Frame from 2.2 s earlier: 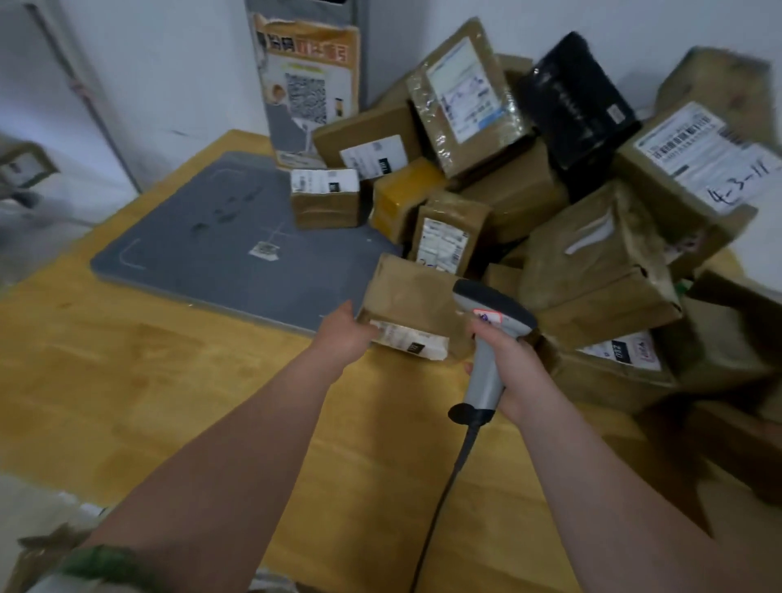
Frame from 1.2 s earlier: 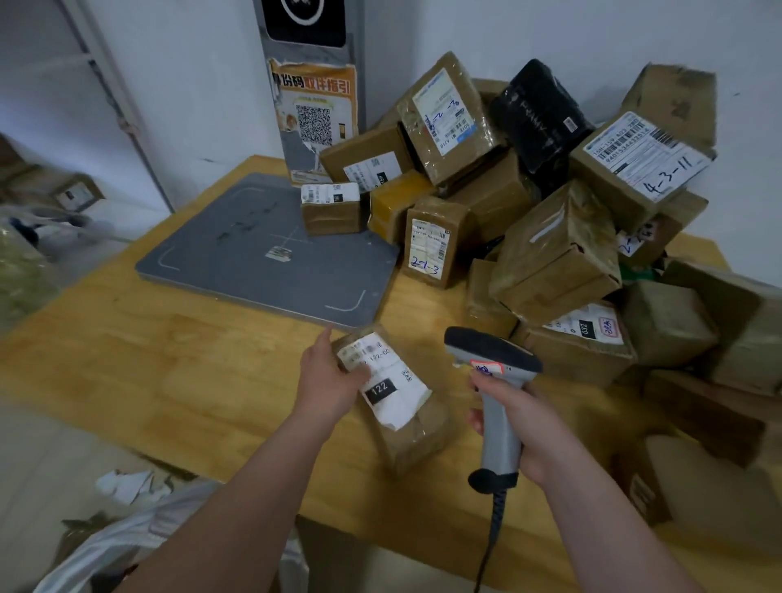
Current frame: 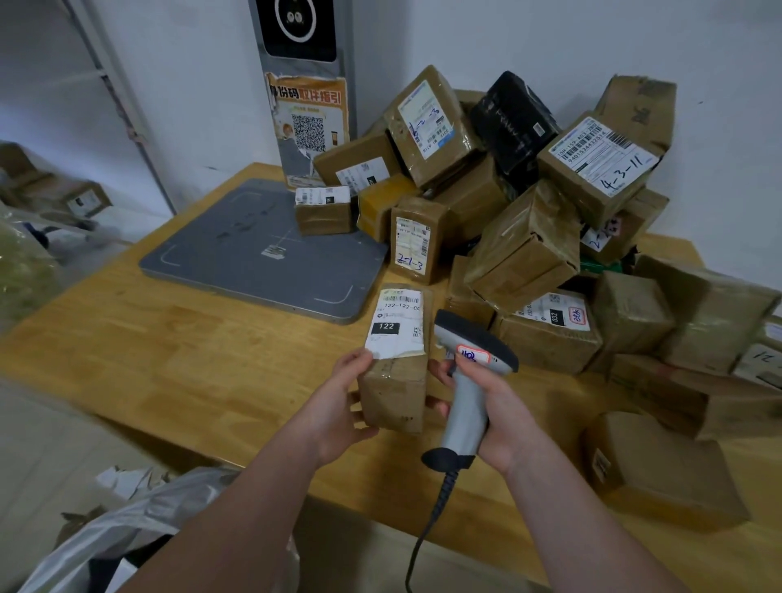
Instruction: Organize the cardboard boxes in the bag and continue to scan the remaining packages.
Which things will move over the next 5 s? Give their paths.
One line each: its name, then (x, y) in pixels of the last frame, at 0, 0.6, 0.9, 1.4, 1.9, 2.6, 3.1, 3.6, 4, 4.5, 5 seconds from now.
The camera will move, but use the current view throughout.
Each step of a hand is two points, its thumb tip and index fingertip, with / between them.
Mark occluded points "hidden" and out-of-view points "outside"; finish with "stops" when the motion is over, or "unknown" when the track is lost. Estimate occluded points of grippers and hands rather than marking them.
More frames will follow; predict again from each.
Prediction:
grey handheld barcode scanner: (470, 379) (498, 339) (498, 339) (497, 341) (468, 344) (213, 458) (201, 538) (198, 550) (188, 564) (168, 526) (18, 455)
cardboard box labelled 122: (396, 357) (379, 321) (384, 323) (373, 326) (334, 335) (37, 533) outside outside stops
large white woven bag: (141, 532) (141, 532) (141, 532) (141, 532) (141, 532) (141, 532) (141, 532) outside outside outside outside
left hand: (378, 356)/(378, 350) (389, 385)/(340, 328) (396, 388)/(345, 325) (388, 387)/(334, 327) (356, 391)/(302, 341) (95, 549)/(42, 553) outside outside outside outside outside
right hand: (447, 358)/(439, 362) (464, 321)/(461, 318) (459, 318)/(457, 318) (454, 324)/(453, 327) (425, 329)/(428, 340) (166, 475)/(174, 480) (164, 553)/(190, 549) (178, 574)/(210, 527) (177, 585)/(204, 513) (156, 543)/(176, 535) outside/(18, 462)

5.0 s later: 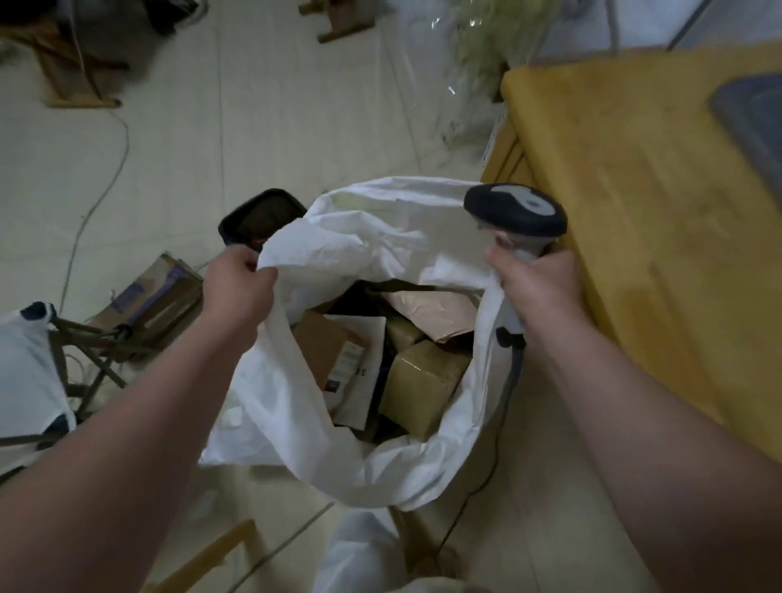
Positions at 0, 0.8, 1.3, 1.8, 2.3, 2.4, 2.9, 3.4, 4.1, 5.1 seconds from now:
grey handheld barcode scanner: (518, 235) (576, 166) (530, 261) (677, 349) hidden hidden hidden hidden hidden hidden
large white woven bag: (373, 342) (381, 314) (372, 349) (584, 535) stops
left hand: (265, 267)/(267, 271) (231, 288)/(242, 276) (262, 335)/(263, 309) (469, 303)/(478, 281) outside outside unknown
right hand: (482, 243)/(503, 236) (537, 177)/(551, 175) (500, 267)/(514, 274) (630, 333)/(634, 334) outside unknown

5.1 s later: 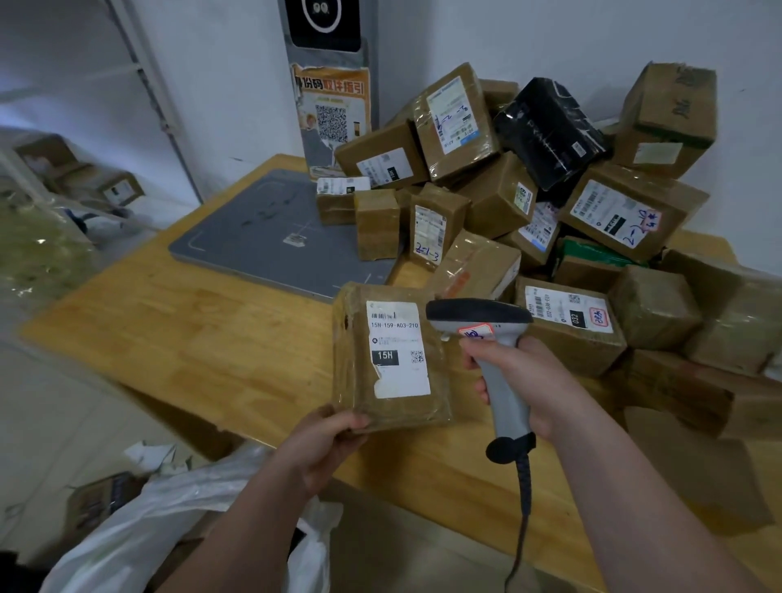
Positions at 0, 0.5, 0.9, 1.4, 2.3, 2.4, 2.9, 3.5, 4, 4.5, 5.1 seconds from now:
grey handheld barcode scanner: (492, 361) (481, 365) (448, 372) (301, 418) (216, 439) (210, 437) (181, 470) (261, 371) (475, 306) (498, 313) (510, 360)
taped cardboard box labelled 15H: (391, 357) (371, 361) (346, 366) (146, 471) (169, 532) (145, 495) (156, 522) (140, 528) hidden hidden hidden
cardboard box marked 4-3-11: (474, 269) (474, 269) (474, 269) (474, 269) (474, 269) (474, 269) (474, 269) (474, 269) (474, 269) (441, 289) (438, 365)
left hand: (370, 424)/(369, 414) (351, 430)/(350, 406) (331, 440)/(327, 413) (76, 553)/(92, 538) (156, 527)/(162, 547) (133, 501)/(141, 513) (151, 551)/(144, 552) (176, 392)/(181, 382) (421, 318)/(407, 278) (445, 318)/(409, 293) (392, 372)/(370, 349)
right hand: (455, 341)/(460, 348) (440, 345)/(444, 349) (409, 354)/(412, 365) (260, 421)/(269, 426) (185, 451)/(193, 454) (179, 451)/(188, 454) (149, 486)/(160, 485) (227, 376)/(237, 379) (451, 287)/(462, 288) (478, 292)/(483, 291) (485, 334)/(497, 335)

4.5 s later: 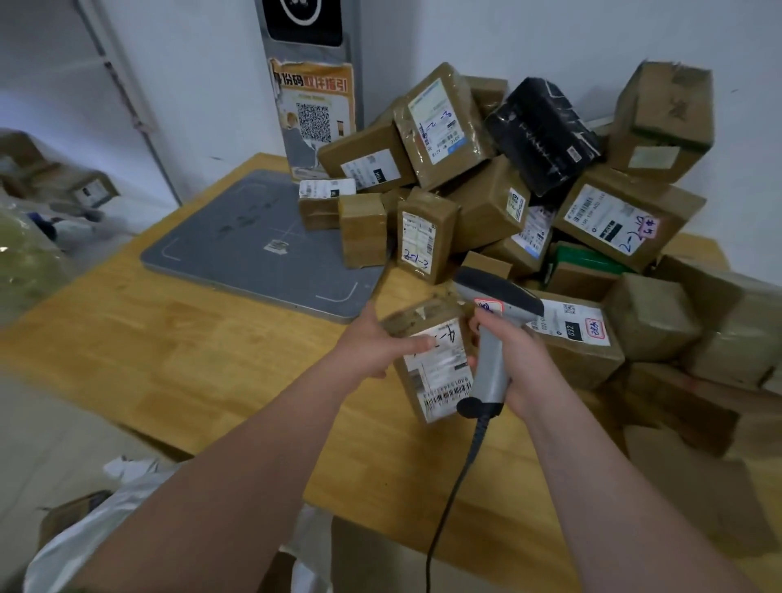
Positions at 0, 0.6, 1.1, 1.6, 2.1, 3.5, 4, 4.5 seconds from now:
grey handheld barcode scanner: (492, 333) (505, 383) (504, 387) (487, 398) (513, 325) (498, 336) (472, 351) (454, 386)
cardboard box marked 4-3-11: (434, 357) (424, 397) (427, 422) (413, 411) (403, 351) (367, 321) (335, 340) (334, 376)
left hand: (436, 338)/(397, 309) (380, 396)/(357, 369) (411, 426)/(387, 389) (401, 409)/(405, 415) (355, 355)/(402, 367) (367, 326)/(350, 327) (333, 345)/(318, 350) (328, 381)/(316, 384)
right hand: (471, 311)/(476, 308) (479, 355)/(491, 355) (477, 364)/(484, 366) (462, 372)/(461, 377) (491, 293)/(477, 309) (455, 319)/(453, 323) (441, 355)/(446, 347) (441, 393)/(446, 396)

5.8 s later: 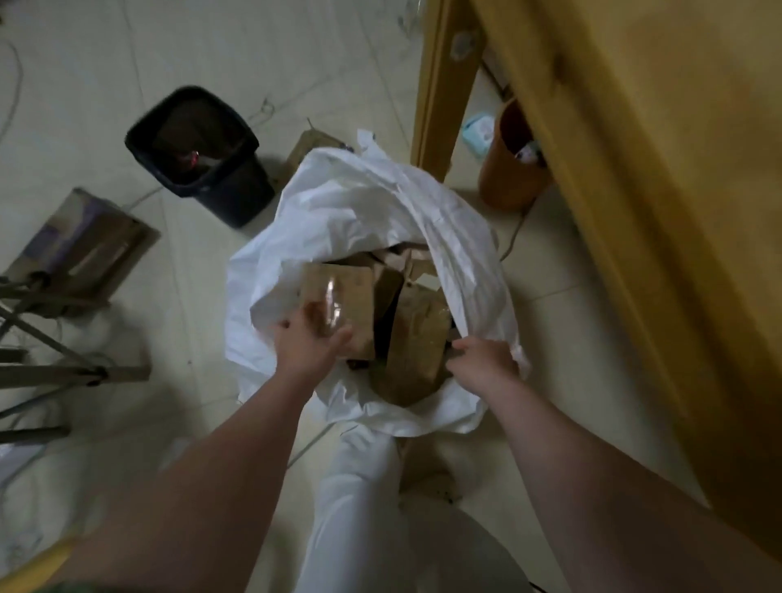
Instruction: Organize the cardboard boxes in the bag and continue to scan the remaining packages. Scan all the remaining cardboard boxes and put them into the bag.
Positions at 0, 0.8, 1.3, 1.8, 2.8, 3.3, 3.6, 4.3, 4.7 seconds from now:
large white woven bag: (373, 293) (273, 221) hidden hidden hidden hidden hidden hidden hidden
cardboard box marked 4-3-11: (337, 311) (296, 308) (296, 308) hidden hidden hidden hidden hidden hidden
left hand: (353, 326)/(318, 309) (183, 295)/(156, 255) outside (80, 216)/(112, 291) (81, 271)/(84, 266) (105, 292)/(110, 287) (134, 291)/(109, 280) outside unknown
right hand: (455, 359)/(450, 341) (454, 217)/(445, 225) outside outside (444, 22)/outside (520, 41)/outside (555, 54)/outside outside outside

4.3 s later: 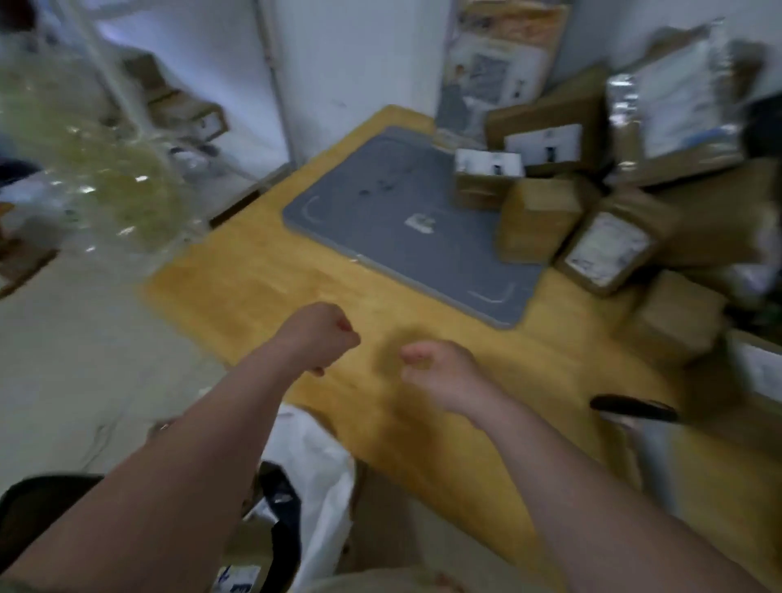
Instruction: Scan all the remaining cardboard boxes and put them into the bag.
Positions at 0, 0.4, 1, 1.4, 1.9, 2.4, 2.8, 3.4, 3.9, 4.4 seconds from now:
grey handheld barcode scanner: (645, 438) (671, 434) (729, 316) (719, 200) (722, 229) outside outside (749, 395) (731, 395) (616, 384)
small yellow-taped box: (538, 220) (538, 220) (545, 213) (534, 228) (532, 301) (523, 367) (565, 316) (570, 376) (496, 341) (452, 353)
small cardboard box marked 2-1-3: (615, 242) (615, 242) (615, 242) (618, 238) (627, 268) (610, 388) stops
left hand: (355, 334)/(350, 341) (588, 336)/(579, 331) (557, 238)/(555, 207) (557, 230)/(553, 178) (556, 293)/(596, 234) (564, 358)/(583, 321) (591, 322)/(558, 266) (549, 333)/(545, 340) (484, 349)/(457, 310) (437, 322)/(433, 304)
right hand: (403, 369)/(396, 351) (643, 438)/(681, 431) (672, 330)/(690, 334) (661, 226)/(673, 226) (657, 259)/(672, 248) (705, 357)/(708, 346) (748, 364)/(739, 353) (672, 386)/(671, 369) (653, 380)/(643, 374) (555, 401)/(568, 404)

